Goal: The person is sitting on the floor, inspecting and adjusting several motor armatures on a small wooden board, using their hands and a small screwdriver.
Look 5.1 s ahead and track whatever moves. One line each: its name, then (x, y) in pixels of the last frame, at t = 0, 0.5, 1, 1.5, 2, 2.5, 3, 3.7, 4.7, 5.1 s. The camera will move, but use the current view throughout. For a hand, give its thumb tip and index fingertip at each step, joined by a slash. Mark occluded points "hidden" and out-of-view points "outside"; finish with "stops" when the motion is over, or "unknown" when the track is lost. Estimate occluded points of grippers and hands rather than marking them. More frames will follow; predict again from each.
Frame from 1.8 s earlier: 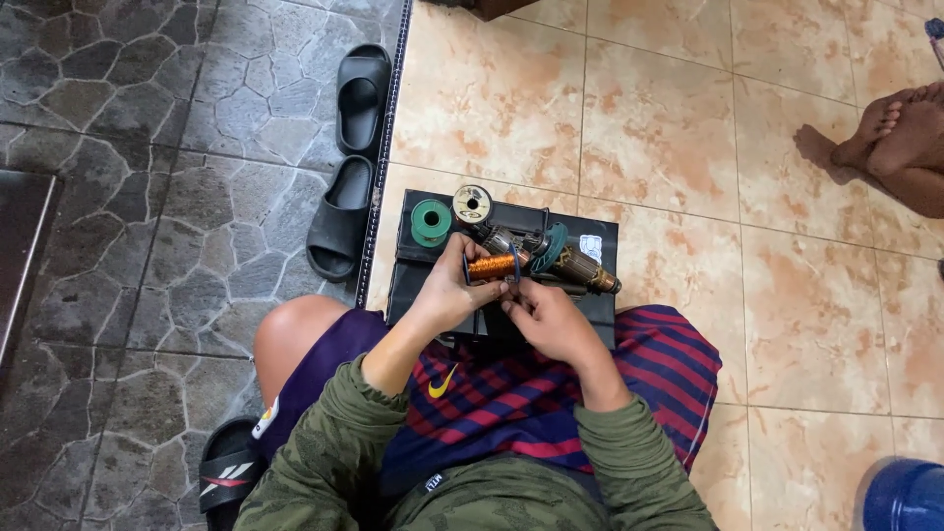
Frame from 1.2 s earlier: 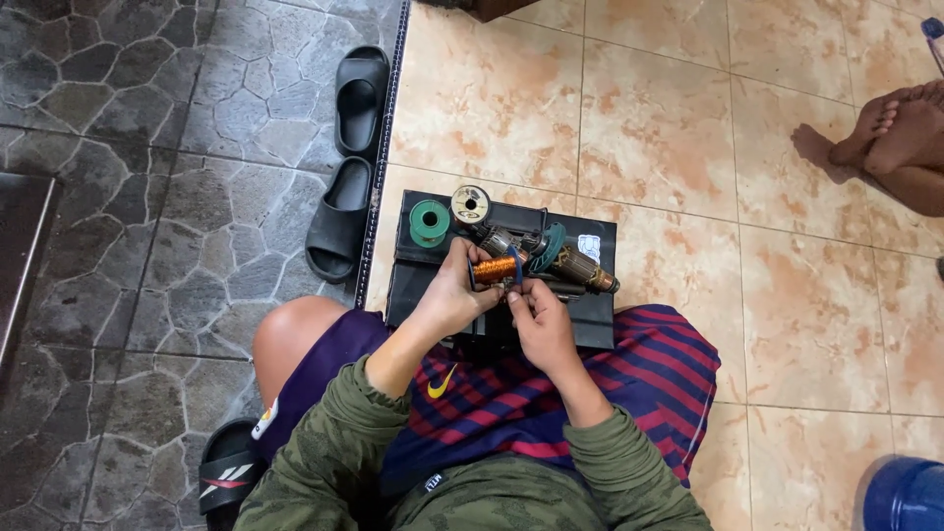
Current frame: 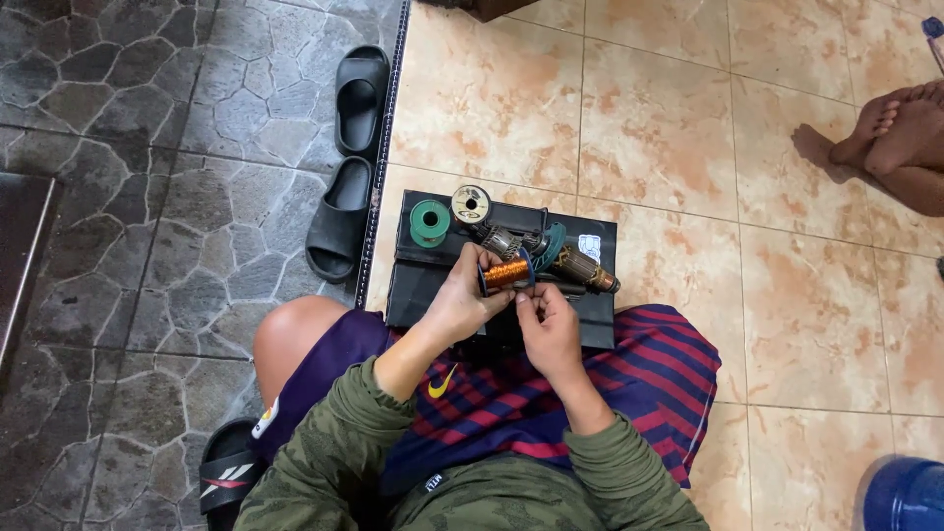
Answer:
blue spool of copper wire: (506, 273) (500, 268) (498, 265) (498, 264) (499, 262) (486, 259) (483, 258) (504, 287) (488, 275) (483, 272)
left hand: (509, 295)/(485, 269) (507, 291)/(476, 262) (503, 287)/(475, 261) (503, 284)/(476, 262) (509, 282)/(477, 265) (503, 278)/(465, 259) (502, 276)/(466, 257) (508, 296)/(498, 288) (501, 286)/(469, 273) (499, 283)/(467, 271)
right hand: (521, 297)/(518, 297) (526, 298)/(517, 295) (522, 294)/(513, 285) (521, 294)/(520, 291) (532, 299)/(529, 306) (524, 297)/(522, 290) (517, 303)/(512, 307) (528, 296)/(523, 298) (578, 454)/(568, 498) (623, 444)/(630, 418)

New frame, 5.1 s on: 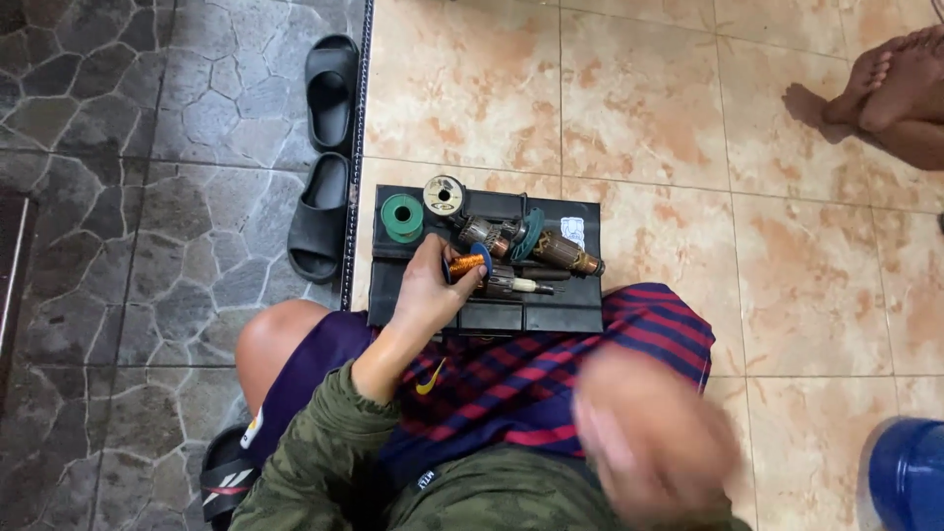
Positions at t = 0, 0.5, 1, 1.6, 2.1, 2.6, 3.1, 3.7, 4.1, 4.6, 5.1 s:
blue spool of copper wire: (466, 264) (466, 264) (469, 260) (478, 267) (451, 253) (451, 255) (459, 259) (444, 251) (457, 265) (475, 271) (465, 252)
left hand: (483, 274)/(449, 264) (482, 272)/(450, 264) (483, 267)/(450, 263) (498, 274)/(456, 270) (469, 252)/(427, 260) (468, 258)/(426, 266) (478, 259)/(436, 263) (471, 252)/(430, 263) (452, 252)/(433, 260) (473, 260)/(450, 260) (470, 255)/(448, 257)
right hand: (607, 435)/(611, 410) (520, 291)/(519, 274) (521, 293)/(519, 278) (519, 278)/(514, 278) (509, 281)/(504, 280) (535, 274)/(527, 269) (527, 262)/(521, 257) (545, 278)/(545, 273) (534, 284)/(532, 295) (512, 295)/(510, 296) (498, 274)/(490, 275)

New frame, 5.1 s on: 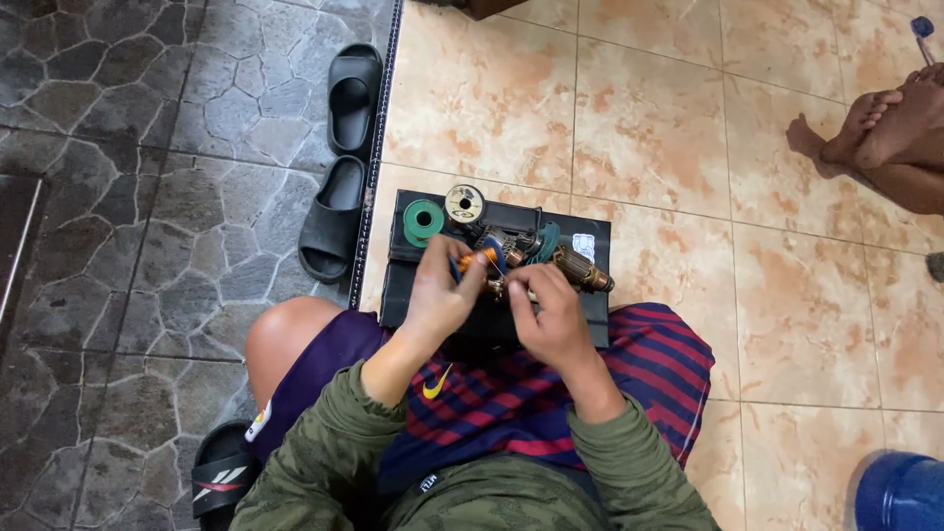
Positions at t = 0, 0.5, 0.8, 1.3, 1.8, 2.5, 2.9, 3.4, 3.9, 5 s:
blue spool of copper wire: (478, 260) (489, 267) (484, 265) (459, 255) (455, 254) (464, 260) (487, 285) (489, 274) (502, 316) (493, 274)
left hand: (483, 262)/(461, 263) (495, 270)/(476, 272) (504, 274)/(462, 268) (485, 255)/(442, 259) (480, 252)/(439, 257) (487, 257)/(446, 262) (493, 281)/(468, 271) (497, 274)/(468, 271) (505, 330)/(500, 308) (507, 287)/(478, 279)
right hand: (511, 281)/(503, 282) (523, 290)/(516, 293) (524, 300)/(520, 301) (508, 295)/(504, 290) (505, 288)/(499, 287) (505, 276)/(500, 268) (531, 307)/(522, 311) (513, 305)/(506, 306) (522, 295)/(515, 290) (502, 295)/(507, 300)

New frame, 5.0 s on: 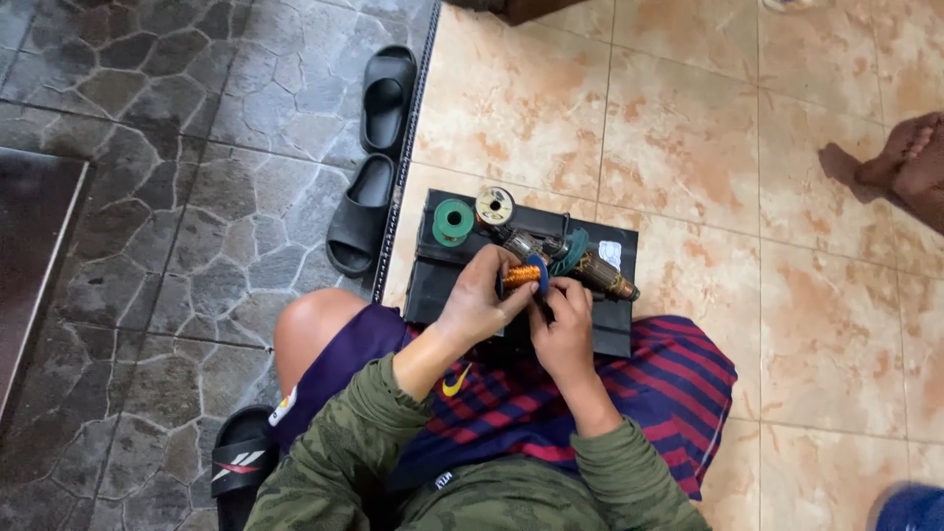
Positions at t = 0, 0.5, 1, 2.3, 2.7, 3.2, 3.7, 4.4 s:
blue spool of copper wire: (522, 274) (507, 257) (505, 261) (514, 264) stops
left hand: (535, 288)/(506, 278) (514, 265)/(494, 272) (510, 270)/(496, 281) (519, 273)/(497, 277) (524, 274)/(502, 280) stops
right hand: (529, 296)/(533, 301) (528, 303)/(530, 293) (526, 304)/(525, 289) (534, 294)/(534, 281) (533, 295)/(530, 285) (539, 288)/(529, 286) (533, 290)/(525, 289) (550, 300)/(553, 304)

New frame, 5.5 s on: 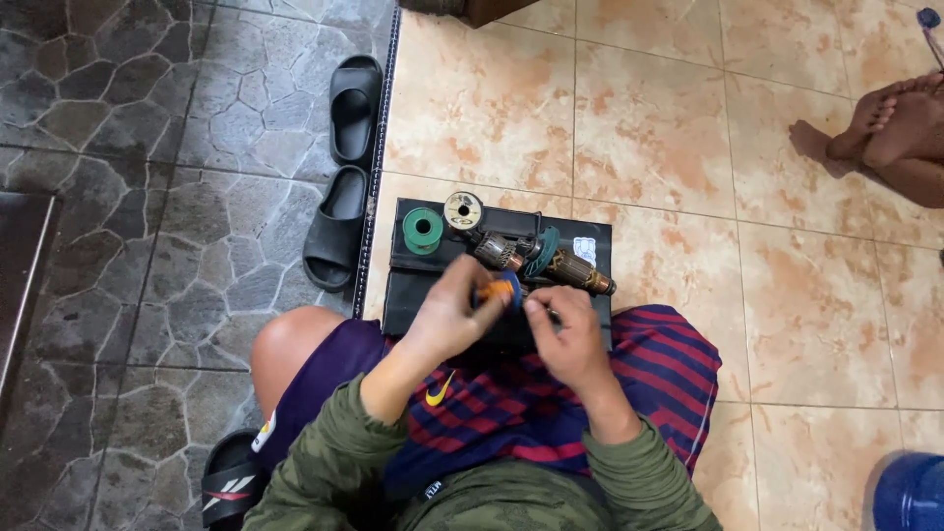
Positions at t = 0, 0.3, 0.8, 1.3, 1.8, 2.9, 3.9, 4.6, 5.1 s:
blue spool of copper wire: (496, 291) (478, 270) (475, 265) (456, 251) (465, 260) (466, 257) (505, 319) (483, 273) (461, 260)
left hand: (506, 303)/(484, 290) (503, 279)/(459, 264) (499, 276)/(453, 264) (481, 254)/(439, 251) (485, 267)/(443, 258) (487, 263)/(443, 256) (515, 338)/(492, 308) (500, 282)/(460, 270) (478, 259)/(445, 258)
right hand: (530, 302)/(526, 307) (515, 311)/(509, 310) (512, 291)/(514, 294) (532, 329)/(533, 317) (511, 307)/(535, 319) (515, 309)/(514, 305) (545, 287)/(538, 291) (529, 291)/(520, 285) (505, 317)/(501, 313)

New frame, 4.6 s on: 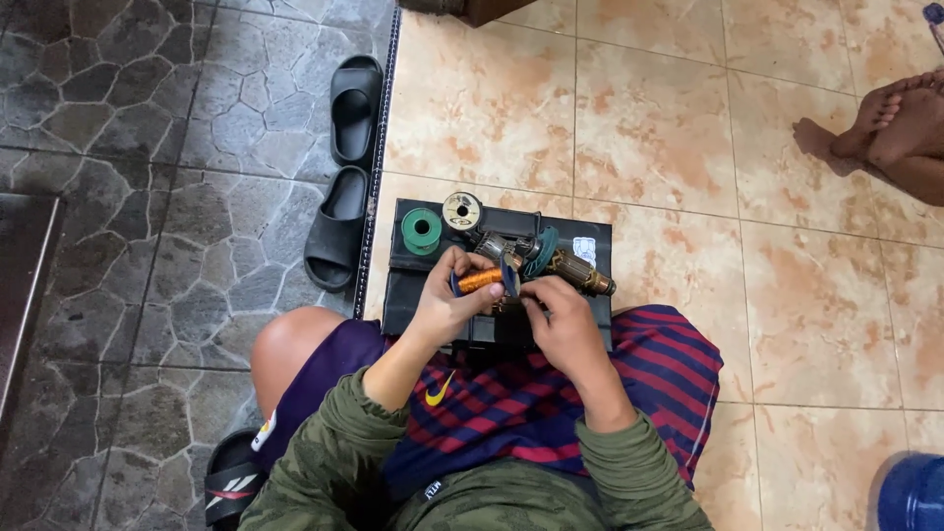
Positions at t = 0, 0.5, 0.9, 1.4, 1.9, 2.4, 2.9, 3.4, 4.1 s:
blue spool of copper wire: (481, 279) (459, 266) (501, 319) (486, 281) (466, 267) (468, 269) (470, 272) (472, 273) (505, 329)
left hand: (498, 288)/(458, 276) (475, 266)/(443, 264) (504, 339)/(476, 312) (504, 295)/(464, 281) (465, 267)/(446, 266) (470, 272)/(448, 266) (478, 276)/(451, 269) (482, 276)/(456, 269) (512, 352)/(489, 319)
right hand: (527, 297)/(517, 291) (503, 322)/(499, 319) (534, 294)/(529, 302) (518, 312)/(518, 307) (497, 298)/(493, 295) (499, 303)/(493, 297) (519, 294)/(509, 292) (500, 299)/(494, 303) (541, 298)/(537, 308)

